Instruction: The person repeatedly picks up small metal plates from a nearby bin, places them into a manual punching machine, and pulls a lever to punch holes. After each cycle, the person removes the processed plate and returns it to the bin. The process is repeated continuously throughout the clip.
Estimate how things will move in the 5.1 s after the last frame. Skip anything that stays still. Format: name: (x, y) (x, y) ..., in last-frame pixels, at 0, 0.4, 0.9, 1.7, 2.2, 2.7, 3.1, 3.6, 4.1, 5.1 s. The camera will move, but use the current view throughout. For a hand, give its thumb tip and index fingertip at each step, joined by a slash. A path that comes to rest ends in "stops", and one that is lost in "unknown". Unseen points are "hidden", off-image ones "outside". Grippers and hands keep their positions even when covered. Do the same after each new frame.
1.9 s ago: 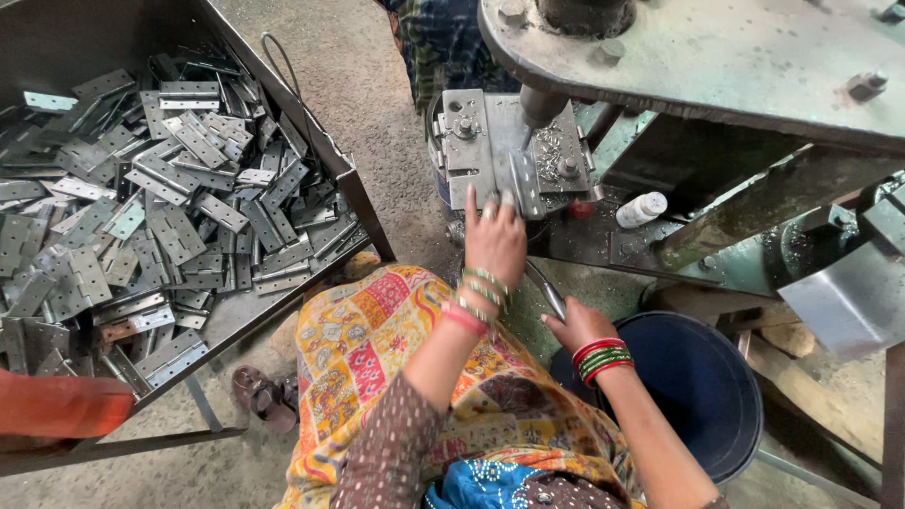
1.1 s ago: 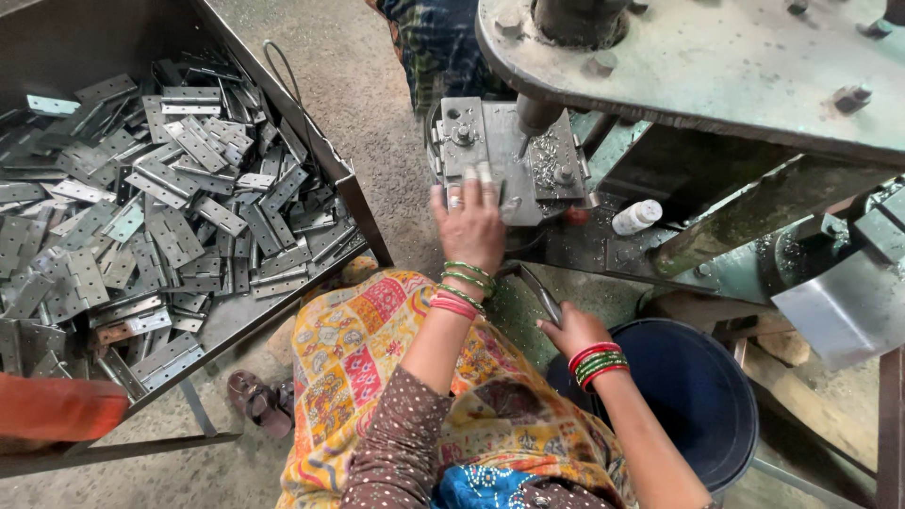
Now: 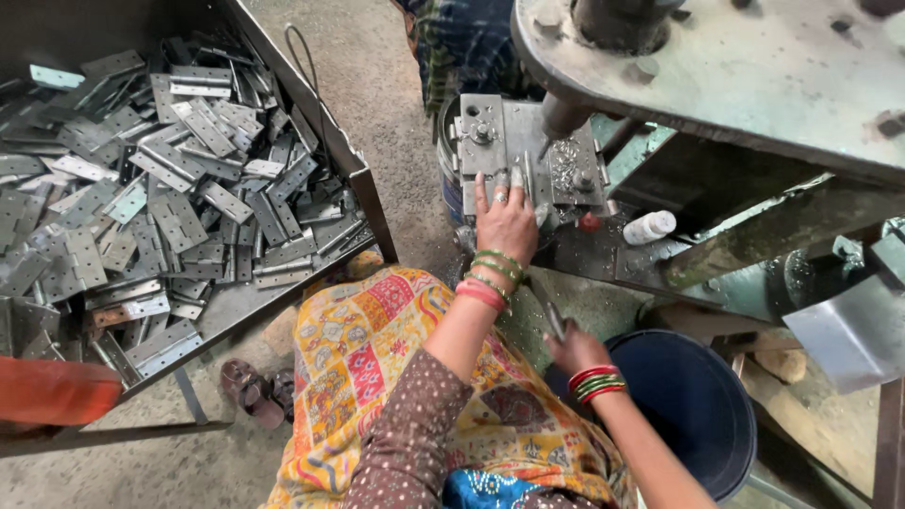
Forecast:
metal machine lever: (549, 311) (545, 305) (545, 308) (547, 305) (580, 285) (587, 292) (570, 293) (558, 294) (557, 294) (550, 309)
steel hinge plate: (526, 178) (526, 152) (527, 142) (526, 119) stops
steel hinge plate: hidden hidden hidden hidden hidden (187, 217) (379, 215) (536, 193) (532, 169) (530, 177)
left hand: (525, 203)/(520, 188) (524, 187)/(521, 180) (526, 174)/(522, 172) (524, 177)/(524, 178) (257, 219)/(239, 199) (187, 231)/(181, 224) (358, 243)/(345, 220) (522, 230)/(515, 197) (530, 203)/(524, 192) (530, 209)/(527, 209)
right hand: (548, 332)/(566, 326) (540, 326)/(555, 322) (542, 327)/(560, 329) (545, 330)/(561, 320) (570, 312)/(595, 316) (572, 316)/(596, 320) (560, 315)/(587, 314) (552, 320)/(576, 322) (552, 322)/(570, 325) (547, 327)/(563, 324)

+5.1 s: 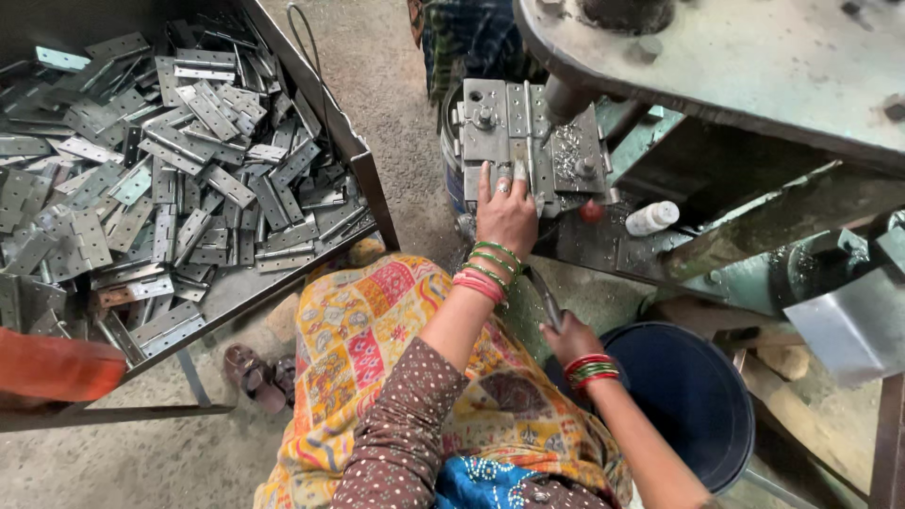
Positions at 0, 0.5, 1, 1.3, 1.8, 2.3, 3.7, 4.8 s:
steel hinge plate: (529, 165) (528, 141) (530, 131) (530, 123) (527, 123) (553, 204) (532, 154) (530, 132)
left hand: (528, 198)/(525, 198) (527, 180)/(521, 182) (524, 173)/(519, 171) (526, 171)/(524, 175) (524, 165)/(519, 167) (545, 221)/(544, 205) (529, 185)/(524, 172) (526, 169)/(520, 165)

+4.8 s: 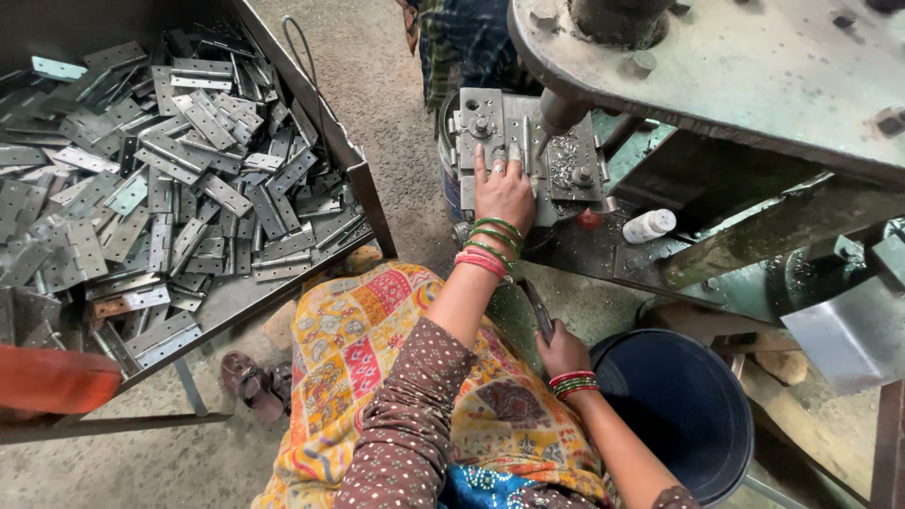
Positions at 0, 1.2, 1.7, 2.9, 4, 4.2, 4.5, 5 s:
metal machine lever: (539, 311) (562, 291) (581, 289) (551, 290) (537, 297) stops
steel hinge plate: (525, 146) (515, 117) (515, 117) (515, 117) (515, 117) (515, 117) (515, 117) hidden
steel hinge plate: (188, 242) (188, 242) (183, 245) (517, 186) (515, 161) (518, 170) (519, 156) (514, 140)
left hand: (522, 182)/(516, 177) (304, 214)/(287, 194) (194, 249)/(188, 229) (523, 211)/(507, 191) (515, 198)/(511, 188) (519, 194)/(513, 177) (521, 181)/(516, 169) (518, 172)/(514, 172)
right hand: (534, 331)/(550, 327) (559, 321)/(586, 328) (570, 318)/(595, 327) (544, 317)/(569, 319) (531, 321)/(547, 321) (542, 323)/(564, 322) stops

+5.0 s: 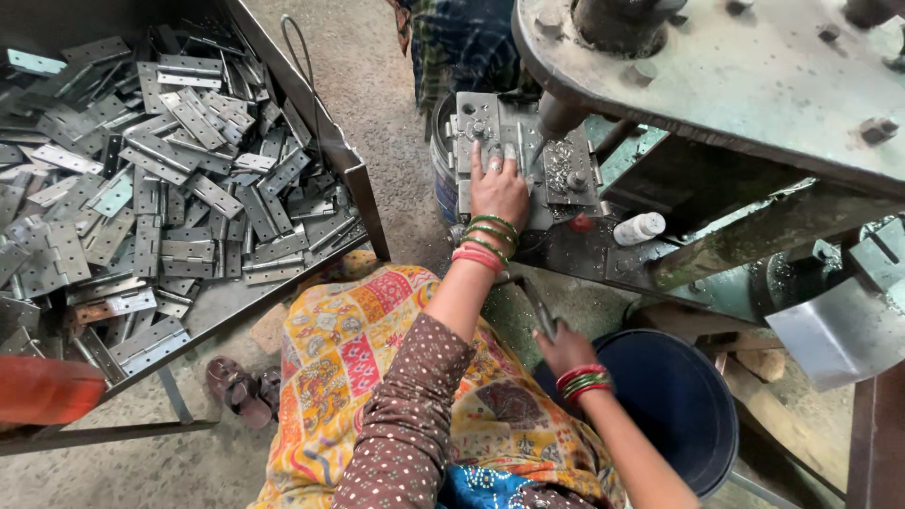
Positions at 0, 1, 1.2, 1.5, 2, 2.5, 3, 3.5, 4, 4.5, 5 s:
metal machine lever: (540, 310) (546, 298) (547, 300) (546, 301) (546, 301) (547, 302) (541, 312) (537, 308) (531, 313) (537, 312) (556, 295)
steel hinge plate: (518, 148) (520, 139) (528, 192) (544, 229) (512, 179) (524, 181) (522, 183) (524, 158) (520, 149) (525, 130) (521, 125)
left hand: (522, 180)/(516, 180) (521, 187)/(514, 190) (524, 241)/(521, 222) (537, 238)/(543, 218) (492, 194)/(486, 161) (525, 217)/(520, 207) (524, 213)/(521, 208) (522, 197)/(518, 193) (516, 194)/(511, 188) (526, 179)/(520, 171) (378, 229)/(371, 201)
right hand: (538, 329)/(556, 331) (540, 327)/(561, 330) (539, 324)/(564, 327) (541, 323)/(562, 327) (540, 326)/(565, 330) (540, 328)/(565, 331) (535, 332)/(552, 331) (534, 330)/(549, 329) (527, 336)/(544, 329) (537, 334)/(554, 330) (553, 323)/(578, 329)

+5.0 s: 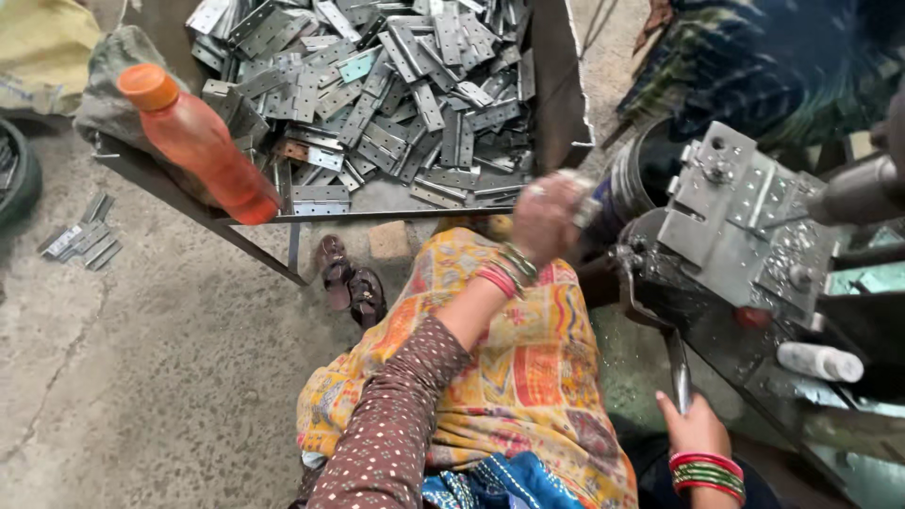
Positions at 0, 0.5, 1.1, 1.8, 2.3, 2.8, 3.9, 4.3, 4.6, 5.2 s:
metal machine lever: (680, 375) (704, 397) (685, 376) (672, 373) (677, 376) (657, 377) (668, 375) (647, 379) (669, 378) (680, 375)
steel hinge plate: (382, 146) (393, 148) (398, 176) (740, 261) (758, 256) (760, 251) (771, 225) (765, 228) (781, 215) (763, 254)
left hand: (571, 214)/(585, 186) (407, 148)/(390, 126) (382, 180)/(377, 166) (715, 286)/(711, 255) (731, 284)/(737, 260) (735, 280)/(736, 263) (741, 257)/(740, 245) (733, 269)/(725, 262) (748, 252)/(742, 247) (727, 296)/(719, 288)
right hand: (661, 398)/(680, 419) (676, 411)/(697, 435) (662, 396)/(684, 416) (653, 397)/(675, 412) (655, 396)/(673, 414) (641, 394)/(651, 408) (646, 404)/(668, 418) (634, 398)/(647, 406) (653, 401)/(671, 416) (660, 399)/(682, 417)

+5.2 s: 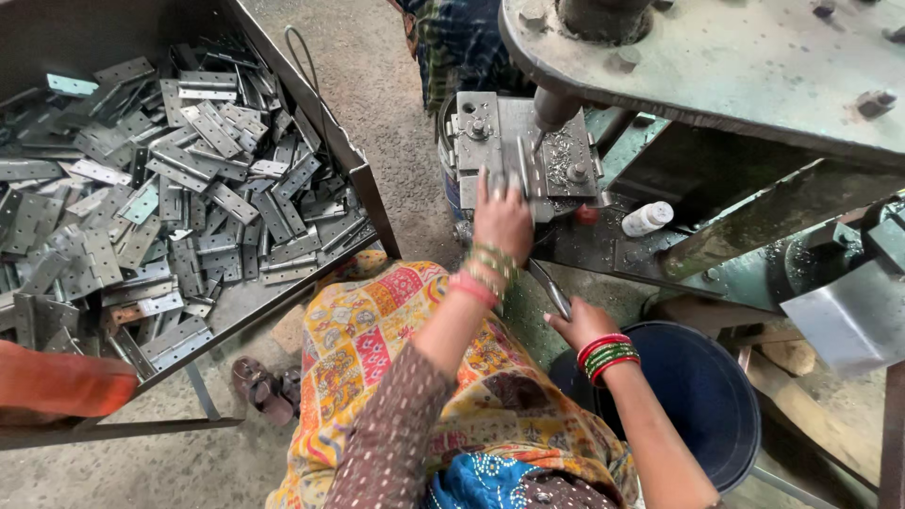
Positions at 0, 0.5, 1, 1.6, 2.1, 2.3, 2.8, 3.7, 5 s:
metal machine lever: (552, 290) (559, 291) (555, 294) (557, 296) (545, 301) (548, 300) (545, 302) (545, 297) (580, 286)
steel hinge plate: (523, 170) (543, 180) (517, 189) (528, 187) (523, 166) (520, 173) (520, 155) (518, 146) (510, 145)
left hand: (525, 214)/(520, 211) (557, 192)/(555, 182) (539, 224)/(504, 190) (528, 219)/(523, 196) (523, 201)/(517, 191) (522, 196)/(515, 182) (525, 190)/(521, 184) (522, 179)/(514, 173) (355, 252)/(346, 221)
right hand: (548, 319)/(574, 321) (552, 316)/(576, 318) (547, 317)/(572, 318) (548, 318)/(575, 319) (540, 324)/(555, 321) (547, 325)/(567, 324) (540, 322)/(557, 321) (545, 324)/(563, 324) (573, 315)/(602, 315)

